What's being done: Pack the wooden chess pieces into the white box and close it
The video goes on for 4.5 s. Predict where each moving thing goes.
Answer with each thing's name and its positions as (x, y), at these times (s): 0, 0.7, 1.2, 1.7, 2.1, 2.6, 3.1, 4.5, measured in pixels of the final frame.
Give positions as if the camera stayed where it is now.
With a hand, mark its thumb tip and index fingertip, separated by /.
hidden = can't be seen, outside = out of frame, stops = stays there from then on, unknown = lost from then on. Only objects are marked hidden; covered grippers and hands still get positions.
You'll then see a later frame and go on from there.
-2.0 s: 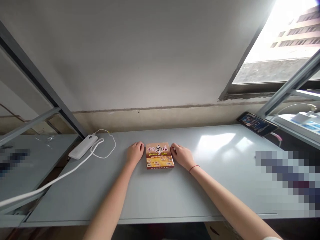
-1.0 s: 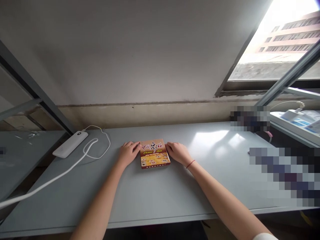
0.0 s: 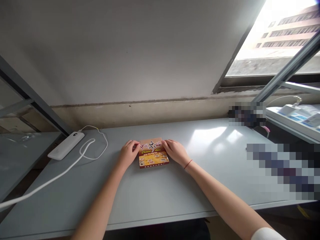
printed chess box lid: (153, 152) (154, 145) (130, 145) (121, 153) stops
white box of chess pieces: hidden (162, 157) (155, 152) (152, 153) (152, 152) (150, 153) stops
round wooden chess piece: hidden hidden hidden hidden hidden hidden (153, 142) (166, 133)
left hand: (139, 145)/(140, 146) (156, 157)/(156, 140) (119, 140)/(118, 143) (135, 151)/(138, 156) (139, 142)/(139, 143) (141, 142)/(140, 143) (154, 144)/(151, 144) (140, 144)/(139, 145)
right hand: (163, 141)/(164, 150) (165, 141)/(159, 138) (167, 142)/(164, 144) (165, 147)/(160, 144) (163, 147)/(159, 142) (162, 148)/(158, 140) (158, 148)/(154, 144) (161, 143)/(158, 140)

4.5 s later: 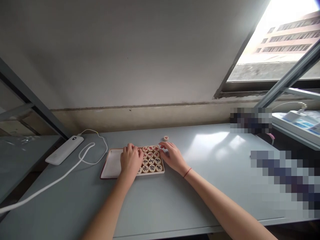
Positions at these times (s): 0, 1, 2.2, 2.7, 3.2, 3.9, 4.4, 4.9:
round wooden chess piece: hidden hidden hidden hidden hidden hidden (154, 147) (172, 139)
round wooden chess piece: hidden hidden hidden hidden hidden hidden (149, 147) (143, 143)
left hand: (139, 149)/(138, 151) (139, 150)/(140, 152) (137, 143)/(138, 141) (138, 144)/(140, 144) (140, 146)/(142, 146) (145, 150)/(144, 152) (149, 147)/(149, 147) (144, 146)/(145, 139)
right hand: (162, 149)/(159, 145) (162, 150)/(159, 147) (167, 139)/(165, 137) (167, 140)/(166, 136) (167, 139)/(167, 136) (157, 147)/(157, 146) (154, 151)/(151, 144) (173, 139)/(172, 139)

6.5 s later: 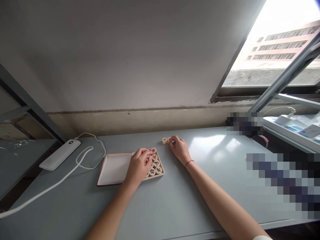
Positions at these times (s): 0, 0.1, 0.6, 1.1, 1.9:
round wooden chess piece: hidden hidden hidden (155, 151) (176, 142)
left hand: (149, 156)/(153, 155) (150, 156)/(154, 155) (146, 154)/(144, 157) (148, 152)/(147, 154) (148, 150)/(147, 145)
right hand: (171, 143)/(170, 141) (170, 143)/(170, 141) (163, 148)/(160, 146) (158, 153)/(154, 152) (177, 142)/(176, 140)

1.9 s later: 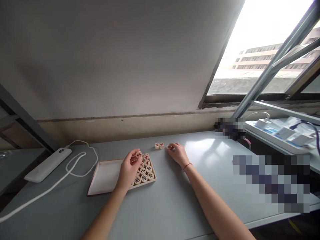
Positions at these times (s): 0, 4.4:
round wooden chess piece: (139, 154) (166, 145)
left hand: (141, 156)/(140, 152) (148, 155)/(146, 157)
right hand: (170, 147)/(169, 145) (174, 175)/(163, 174)

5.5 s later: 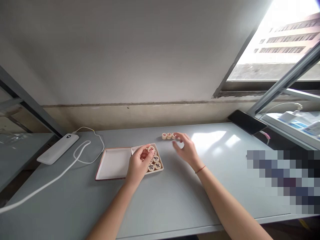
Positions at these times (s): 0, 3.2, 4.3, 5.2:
round wooden chess piece: (150, 149) (180, 136) stops
left hand: (153, 150)/(151, 146) (133, 162)/(137, 158) (137, 155)/(137, 159) (139, 153)/(143, 153)
right hand: (172, 143)/(171, 136) (162, 143)/(159, 139) (155, 149)/(156, 158) (156, 149)/(154, 148)

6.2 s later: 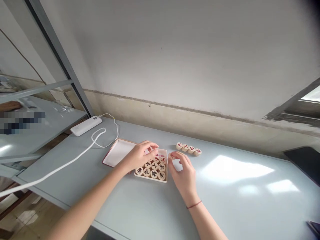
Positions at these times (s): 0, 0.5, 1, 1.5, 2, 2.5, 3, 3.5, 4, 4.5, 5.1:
round wooden chess piece: hidden hidden hidden hidden hidden (142, 151) (176, 157) (177, 153) (178, 153) stops
left hand: (156, 151)/(158, 150) (145, 154)/(146, 156) (144, 153)/(146, 157) (144, 153)/(144, 160) (143, 155)/(147, 157) (146, 152)/(149, 151) (170, 163)/(174, 158) (156, 155)/(162, 155) (156, 154)/(160, 155) (154, 153)/(158, 155) (150, 156)/(149, 159)
right hand: (171, 159)/(171, 155) (178, 160)/(176, 158) (179, 162)/(176, 155) (178, 163)/(175, 154) (178, 164)/(176, 154) (178, 164)/(177, 155) (178, 165)/(178, 161) (182, 161)/(179, 157) stops

